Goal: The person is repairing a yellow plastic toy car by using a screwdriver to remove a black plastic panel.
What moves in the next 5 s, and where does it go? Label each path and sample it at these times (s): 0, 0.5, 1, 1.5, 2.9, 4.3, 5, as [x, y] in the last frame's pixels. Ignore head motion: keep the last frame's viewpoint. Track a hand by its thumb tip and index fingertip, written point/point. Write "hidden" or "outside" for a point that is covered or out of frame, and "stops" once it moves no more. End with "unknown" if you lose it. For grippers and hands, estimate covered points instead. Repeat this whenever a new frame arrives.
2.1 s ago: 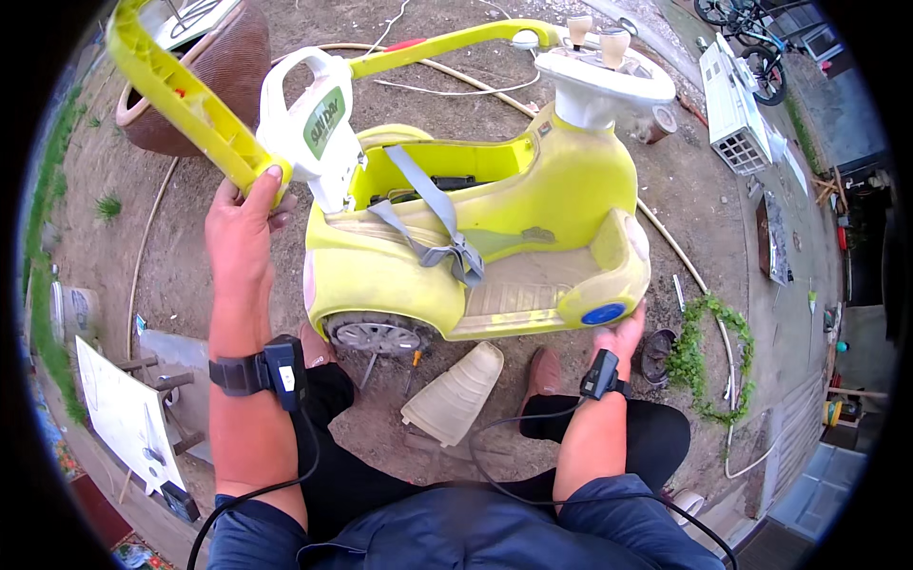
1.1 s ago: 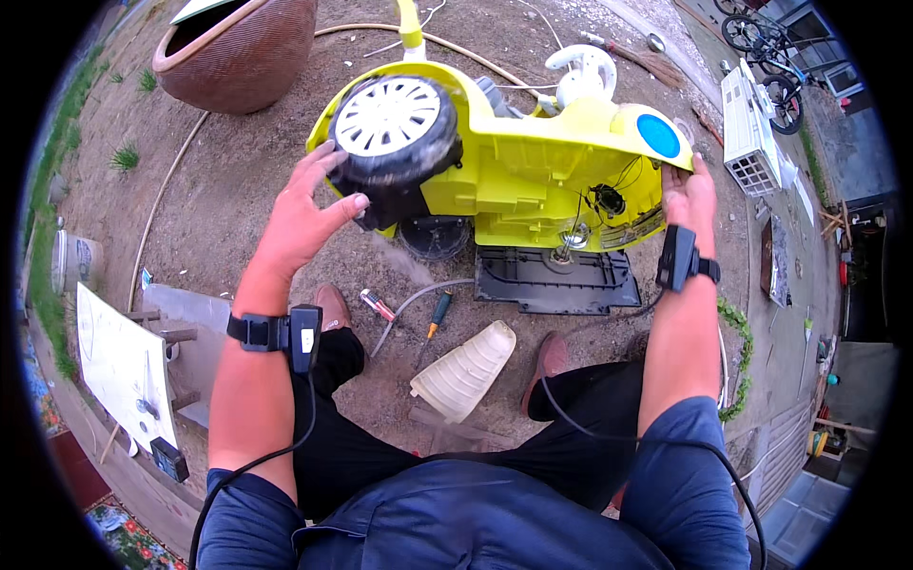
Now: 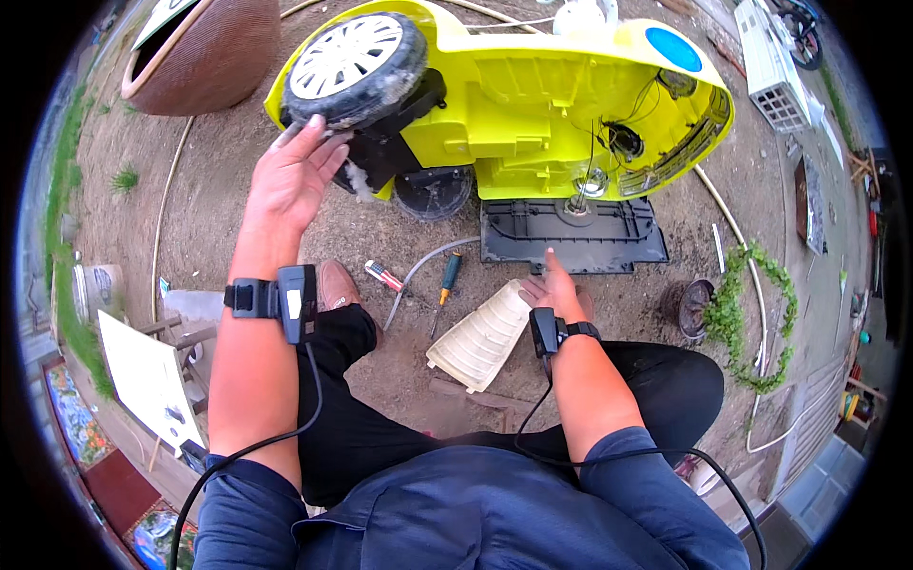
yellow plastic toy car: [499, 107] [509, 105] [508, 97] [515, 114] [513, 124] [503, 125] [503, 111]
black plastic panel: [571, 235] [574, 229] [597, 227] [607, 240] [594, 196] [610, 285] [610, 285]
left hand: [314, 118]/[324, 112] [311, 98]/[327, 91] [328, 115]/[302, 110] [311, 117]/[305, 116] [301, 141]/[316, 145] [303, 144]/[289, 163] [324, 110]/[296, 139]
right hand: [548, 249]/[542, 267] [554, 252]/[548, 250] [571, 257]/[575, 249] [609, 245]/[605, 246] [716, 168]/[706, 171] [725, 83]/[736, 83] [700, 43]/[736, 28]

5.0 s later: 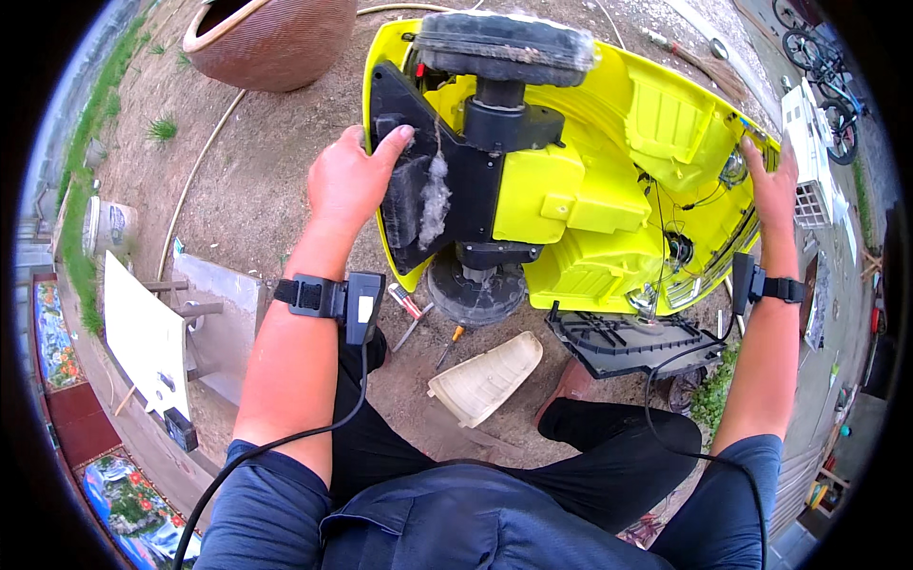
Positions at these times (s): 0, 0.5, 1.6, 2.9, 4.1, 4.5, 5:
yellow plastic toy car: [571, 178] [559, 176] [575, 194] [587, 202] [589, 200] stops
green and yellow screwdriver: [454, 339] [454, 339] [454, 339] [454, 339] [469, 309] [473, 309] [453, 399]
left hand: [407, 132]/[367, 151] [416, 124]/[377, 133] [389, 183]/[380, 181] [441, 291]/[436, 289] [463, 325]/[465, 318] [468, 330]/[472, 321] [398, 330]/[369, 335]
right hand: [748, 144]/[781, 132] [663, 99]/[684, 90] [692, 100]/[704, 109] [706, 110]/[720, 123] [722, 112]/[737, 113] [711, 113]/[723, 127] [708, 128]/[718, 144]

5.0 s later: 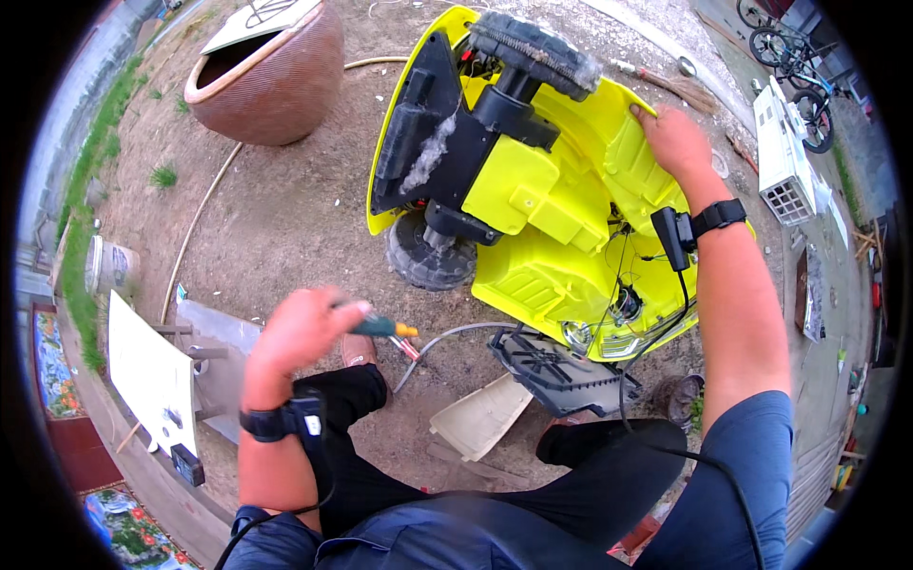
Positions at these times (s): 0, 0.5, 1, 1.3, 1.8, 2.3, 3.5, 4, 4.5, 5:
yellow plastic toy car: [542, 197] [544, 192] [542, 193] [550, 194] [556, 192] stops
green and yellow screwdriver: [385, 328] [369, 198] [355, 173] [346, 158] [342, 101] [371, 133] [440, 195] [442, 200] stops
left hand: [363, 308]/[342, 320] [345, 233]/[352, 226] [341, 207]/[332, 188] [333, 189]/[327, 171] [336, 127]/[325, 114] [355, 143]/[348, 143] [433, 229]/[422, 195] [429, 214]/[417, 218] [434, 215]/[427, 220] [431, 207]/[427, 220]
right hand: [636, 109]/[656, 126] [641, 124]/[654, 138] [634, 121]/[652, 137] [633, 120]/[650, 134] [621, 117]/[638, 129] [618, 120]/[632, 130] [614, 110]/[629, 123] stops

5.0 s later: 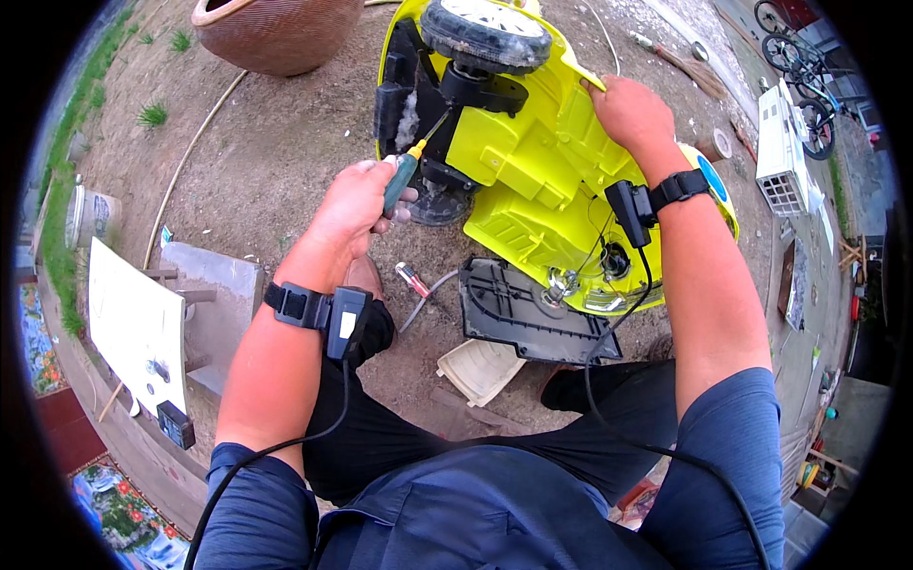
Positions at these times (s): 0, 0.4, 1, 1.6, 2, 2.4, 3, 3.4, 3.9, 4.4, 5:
green and yellow screwdriver: [408, 164] [408, 164] [396, 160] [398, 159] [401, 165] [400, 169] [395, 168] [396, 172] [393, 172] [400, 183] [413, 123]
left hand: [403, 163]/[401, 172] [399, 174]/[381, 165] [392, 162]/[374, 150] [392, 168]/[369, 157] [392, 175]/[371, 160] [402, 166]/[385, 163] [396, 164]/[378, 161] [393, 163]/[384, 166] [389, 162]/[386, 163] [393, 171]/[402, 176] [441, 122]/[432, 121]

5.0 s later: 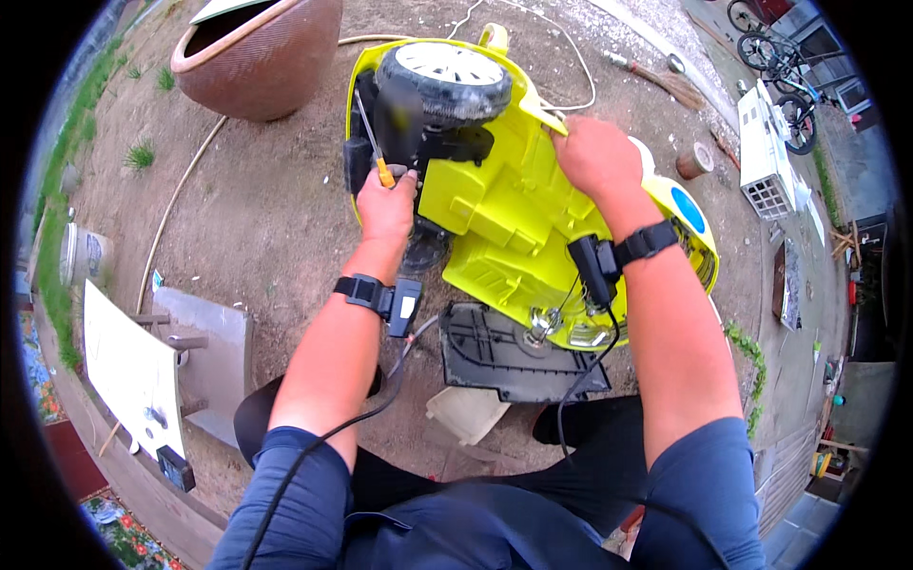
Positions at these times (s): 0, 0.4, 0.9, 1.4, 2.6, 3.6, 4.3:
green and yellow screwdriver: [385, 175] [399, 172] [391, 181] [381, 249] [384, 257] stops
left hand: [412, 173]/[403, 172] [421, 166]/[412, 165] [413, 173]/[414, 181] [399, 258]/[391, 244] [376, 287]/[379, 260] [367, 279]/[373, 252] [377, 275]/[361, 265]

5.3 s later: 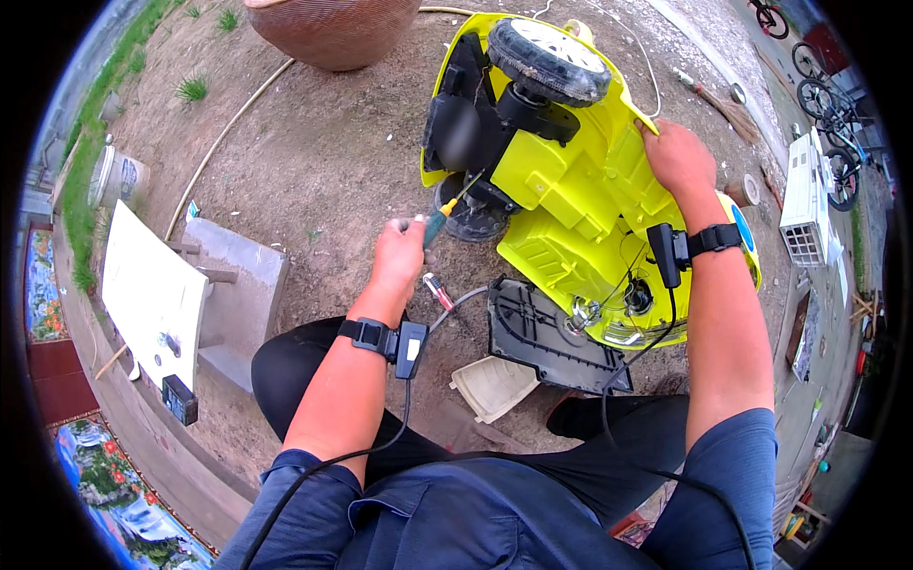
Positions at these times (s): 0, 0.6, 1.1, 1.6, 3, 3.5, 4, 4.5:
green and yellow screwdriver: [439, 218] [439, 213] [435, 216] [437, 212] [438, 220] [439, 222] [449, 235] [449, 248]
left hand: [432, 223]/[420, 223] [433, 223]/[414, 214] [427, 220]/[414, 221] [432, 220]/[413, 213] [431, 227]/[422, 225] [432, 222]/[423, 224] [444, 230]/[449, 240] [460, 240]/[457, 236]

